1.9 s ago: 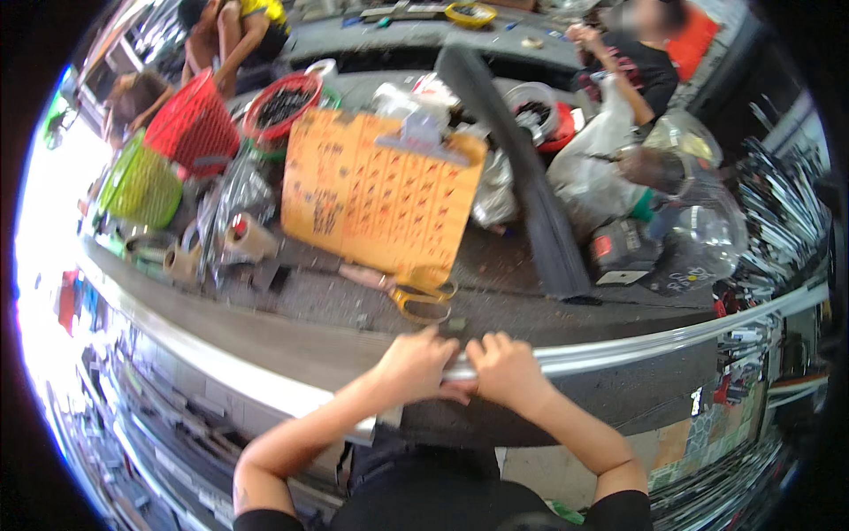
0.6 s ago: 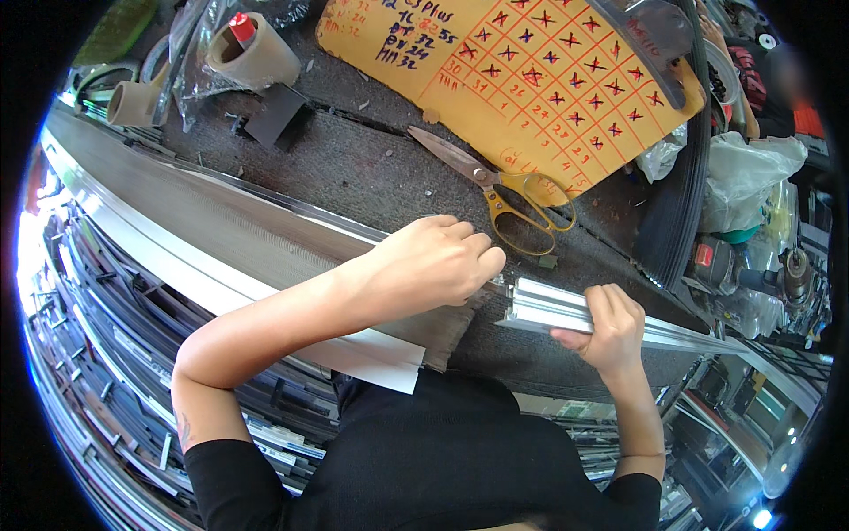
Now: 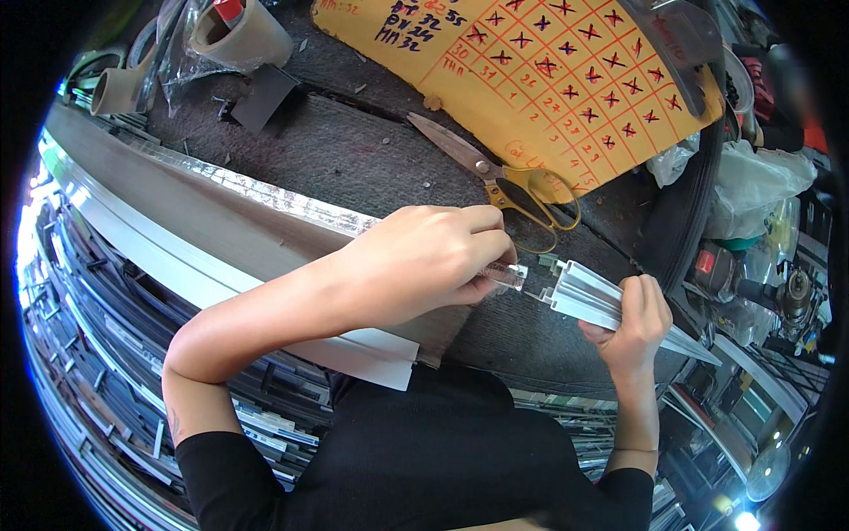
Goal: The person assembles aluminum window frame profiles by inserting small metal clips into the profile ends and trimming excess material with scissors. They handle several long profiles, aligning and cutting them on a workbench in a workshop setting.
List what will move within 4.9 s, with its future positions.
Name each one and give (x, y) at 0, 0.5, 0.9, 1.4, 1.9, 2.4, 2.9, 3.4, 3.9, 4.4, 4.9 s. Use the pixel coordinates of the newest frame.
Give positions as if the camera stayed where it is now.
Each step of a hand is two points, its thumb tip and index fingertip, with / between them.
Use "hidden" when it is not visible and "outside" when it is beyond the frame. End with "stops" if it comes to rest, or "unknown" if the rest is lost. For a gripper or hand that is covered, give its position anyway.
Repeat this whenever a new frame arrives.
long silver aluminum profile: (634, 313) (627, 319) (627, 320) (620, 326) (621, 323) (618, 326) (613, 321) (593, 317) (587, 319) (577, 314) (567, 309)
pleated mesh screen with shiny edge strip and white rail: (236, 234) (236, 236) (234, 234) (232, 237) (236, 241) (243, 239) (239, 242) (222, 232) (230, 237) (232, 233) (211, 224)
left hand: (483, 284)/(498, 261) (490, 286)/(510, 262) (480, 303)/(484, 289) (476, 303)/(476, 291) (470, 297)/(494, 277) (459, 307)/(457, 302) (454, 286)/(476, 265) (405, 269)/(416, 245) (416, 280)/(428, 257) (415, 277)/(431, 256) (339, 247)/(364, 217)
right hand: (557, 320)/(621, 303) (543, 320)/(606, 307) (538, 319)/(599, 304) (529, 334)/(590, 309) (531, 330)/(590, 309) (528, 342)/(584, 310) (527, 320)/(586, 303) (497, 318)/(556, 289) (487, 314)/(548, 286) unknown

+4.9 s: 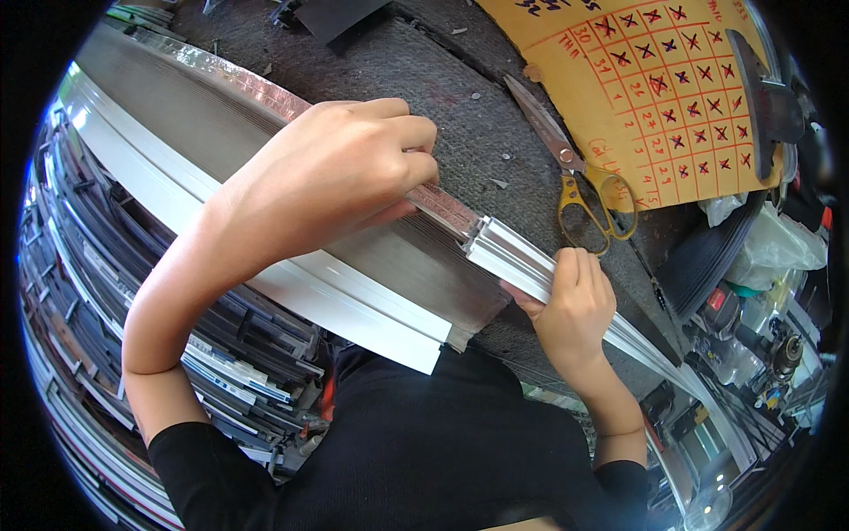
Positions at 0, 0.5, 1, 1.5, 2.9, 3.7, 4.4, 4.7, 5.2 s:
long silver aluminum profile: (604, 316) (596, 305) (575, 289) (588, 305) (311, 123) (216, 79) (178, 65) (177, 71) (251, 95)
pleated mesh screen with shiny edge strip and white rail: (231, 146) (259, 187) (190, 124) (157, 103) hidden hidden hidden hidden hidden
left hand: (386, 201)/(429, 174) (303, 122)/(316, 81) (197, 74)/(201, 31) (178, 67)/(174, 44) (120, 60)/(122, 36) (114, 62)/(121, 41) (115, 66)/(118, 47) (112, 67)/(120, 43) (121, 56)/(129, 42)
right hand: (495, 280)/(554, 272) (456, 216)/(517, 211) (430, 190)/(495, 182) (453, 207)/(515, 203) (237, 131)/(286, 89) (182, 104)/(209, 68) (159, 88)/(174, 61) (154, 88)/(174, 59) (161, 78)/(184, 46)

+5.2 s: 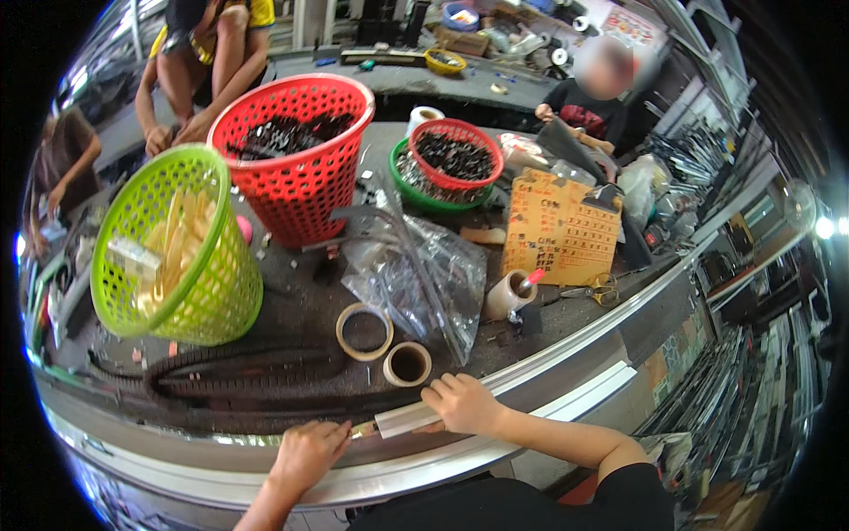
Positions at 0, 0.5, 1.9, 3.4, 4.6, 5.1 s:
long silver aluminum profile: (544, 361) (560, 352) (580, 345) (586, 344) (506, 382) (497, 382)
pleated mesh screen with shiny edge strip and white rail: (245, 457) (239, 461) (289, 457) (430, 441) (264, 458) (270, 466)
left hand: (350, 442)/(347, 430) (358, 445)/(354, 428) (399, 439)/(386, 404) (397, 433)/(377, 411) (367, 436)/(363, 422) (367, 438)/(363, 423)
right hand: (422, 427)/(432, 398) (429, 412)/(428, 399) (419, 432)/(410, 400) (621, 294)/(628, 302) (440, 422)/(426, 397) (452, 419)/(428, 398)

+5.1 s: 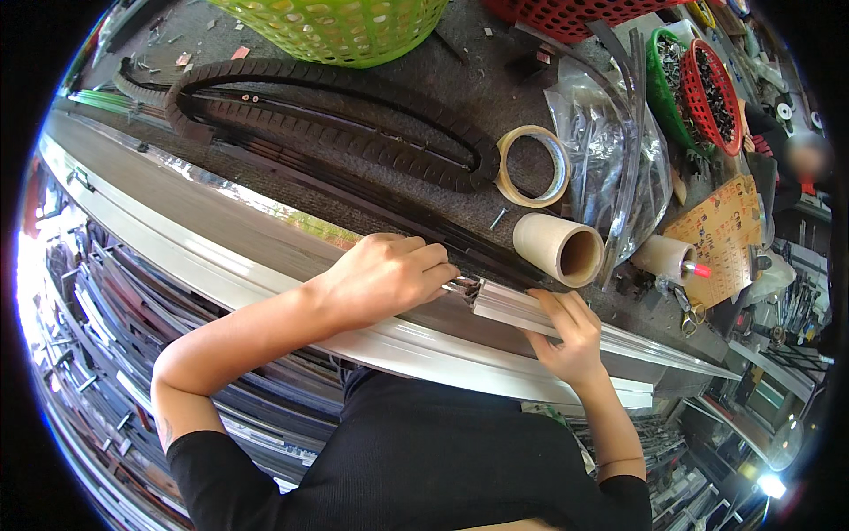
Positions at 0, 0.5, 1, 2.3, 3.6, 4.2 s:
long silver aluminum profile: (608, 335) (607, 333) (606, 331) (568, 323) (525, 316) (482, 322)
pleated mesh screen with shiny edge strip and white rail: (285, 252) (297, 265) (297, 263) (351, 282) (240, 157) (240, 157)
left hand: (436, 289)/(446, 269) (456, 302)/(470, 280) (433, 295)/(443, 272) (332, 257)/(341, 222) (167, 179)/(152, 162) (150, 210)/(148, 163)
right hand: (530, 327)/(534, 291) (534, 330)/(536, 293) (532, 327)/(533, 291) (482, 308)/(493, 266) (300, 206)/(324, 177) (301, 221)/(327, 192)

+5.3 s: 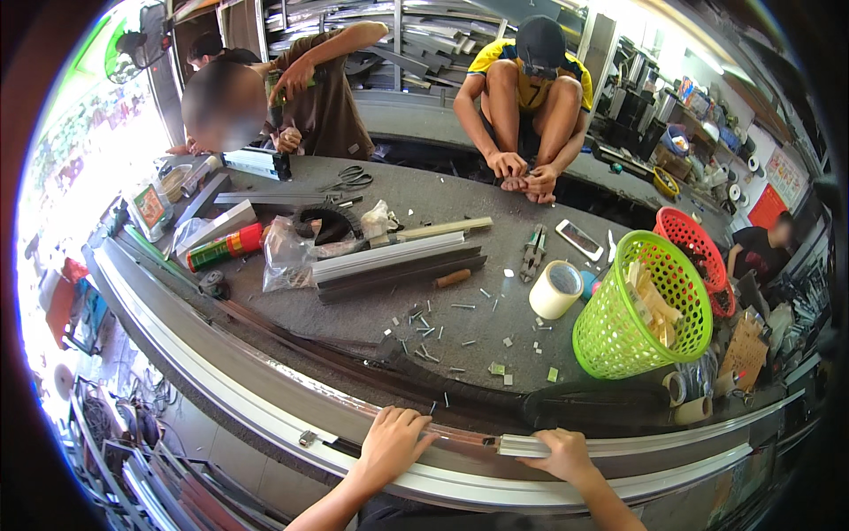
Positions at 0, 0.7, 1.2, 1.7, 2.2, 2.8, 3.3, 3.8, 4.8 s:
long silver aluminum profile: (650, 441) (646, 440) (639, 443) (607, 447) (602, 445) stops
pleated mesh screen with shiny edge strip and white rail: (353, 425) (355, 430) (345, 427) (351, 436) (354, 448) (358, 455) (356, 452) (354, 451) (350, 459)
left hand: (435, 436)/(428, 419) (437, 437)/(429, 420) (442, 445)/(428, 423) (447, 444)/(449, 430) (449, 446)/(450, 433) (484, 450)/(485, 438) (487, 445)/(483, 438) (484, 449)/(488, 436) (484, 455)/(484, 441)

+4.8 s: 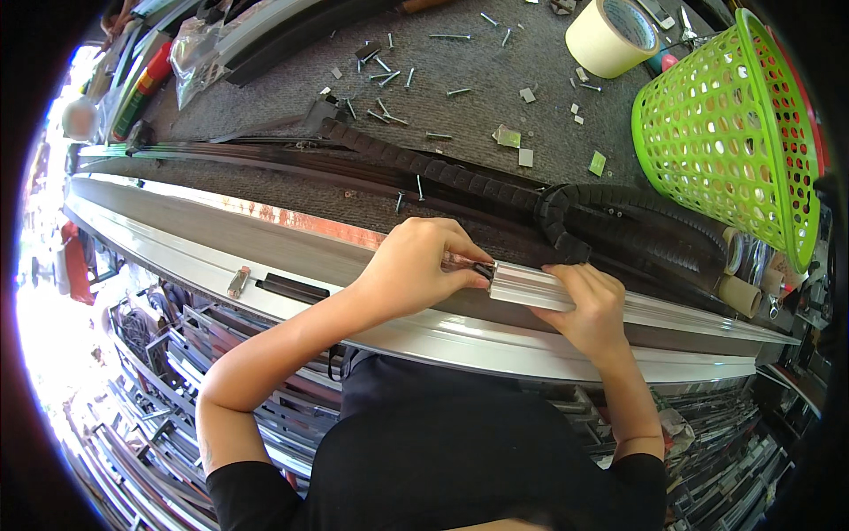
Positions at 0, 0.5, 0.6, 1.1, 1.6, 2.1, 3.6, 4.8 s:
long silver aluminum profile: (639, 308) (637, 310) (638, 310) (645, 314) (669, 322) (677, 323) (640, 309) (641, 303)
pleated mesh screen with shiny edge strip and white rail: (338, 263) (341, 266) (343, 268) (330, 265) (284, 261) (259, 237) (315, 257) (321, 259)
left hand: (479, 286)/(482, 259) (475, 290)/(485, 263) (476, 290)/(487, 264) (471, 288)/(471, 275) (483, 288)/(484, 264) (471, 287)/(469, 267) (463, 283)/(471, 257) (459, 285)/(481, 256)
right hand: (537, 311)/(549, 272) (537, 318)/(550, 276) (540, 320)/(551, 277) (538, 328)/(548, 280) (525, 310)/(542, 279) (523, 306)/(540, 277) (532, 300)/(546, 272) (555, 306)/(561, 272)

